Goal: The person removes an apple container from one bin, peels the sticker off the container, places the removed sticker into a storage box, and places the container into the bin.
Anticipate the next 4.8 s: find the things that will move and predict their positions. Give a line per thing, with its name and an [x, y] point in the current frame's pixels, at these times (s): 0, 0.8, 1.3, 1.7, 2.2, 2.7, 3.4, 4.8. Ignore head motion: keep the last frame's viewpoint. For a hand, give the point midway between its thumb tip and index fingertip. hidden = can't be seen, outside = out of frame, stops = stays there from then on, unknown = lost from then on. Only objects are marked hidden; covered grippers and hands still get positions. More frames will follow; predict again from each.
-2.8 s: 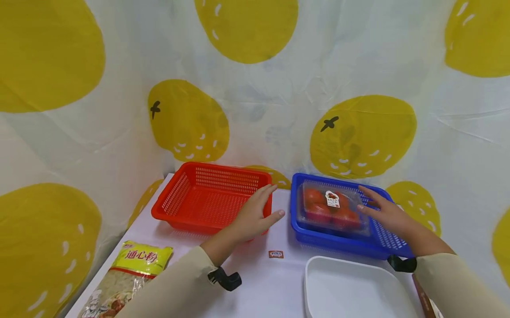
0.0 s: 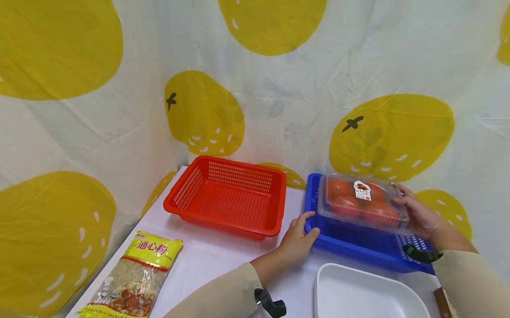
clear plastic container of red fruit: [363, 202] [331, 231] [263, 270] [221, 286] [211, 293] stops
white sticker with red fruit picture: [363, 191] [333, 215] [267, 253] [226, 275] [214, 284] [212, 284] [211, 285] [259, 316]
left hand: [323, 220] [296, 190] [245, 206] [204, 232] [193, 246] [200, 256] [202, 266] [203, 269]
right hand: [399, 191] [379, 214] [314, 251] [275, 273] [260, 280] [256, 275] [214, 276] [267, 291]

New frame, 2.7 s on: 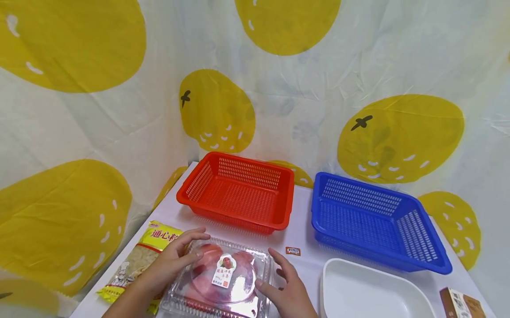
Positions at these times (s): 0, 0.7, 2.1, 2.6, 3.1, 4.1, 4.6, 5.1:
white sticker with red fruit picture: [224, 271] [223, 272] [271, 296] [348, 299] [353, 310] [348, 306] stops
left hand: [211, 245] [214, 254] [215, 257] [215, 257] [215, 256] [216, 256] [216, 255] [208, 232]
right hand: [265, 265] [226, 263] [278, 276] [354, 285] [365, 304] [364, 299] [364, 296] [320, 286]

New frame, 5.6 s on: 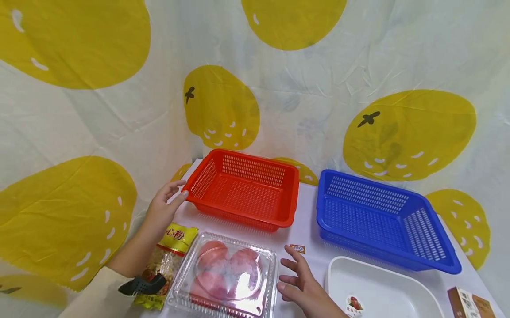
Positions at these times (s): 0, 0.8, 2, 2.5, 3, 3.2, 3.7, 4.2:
clear plastic container of red fruit: [226, 275] [224, 275] [240, 260] [254, 205] [247, 178] [244, 178] [238, 180] hidden
right hand: [287, 264] [267, 261] [288, 238] [302, 184] [283, 163] [278, 164] [270, 165] unknown

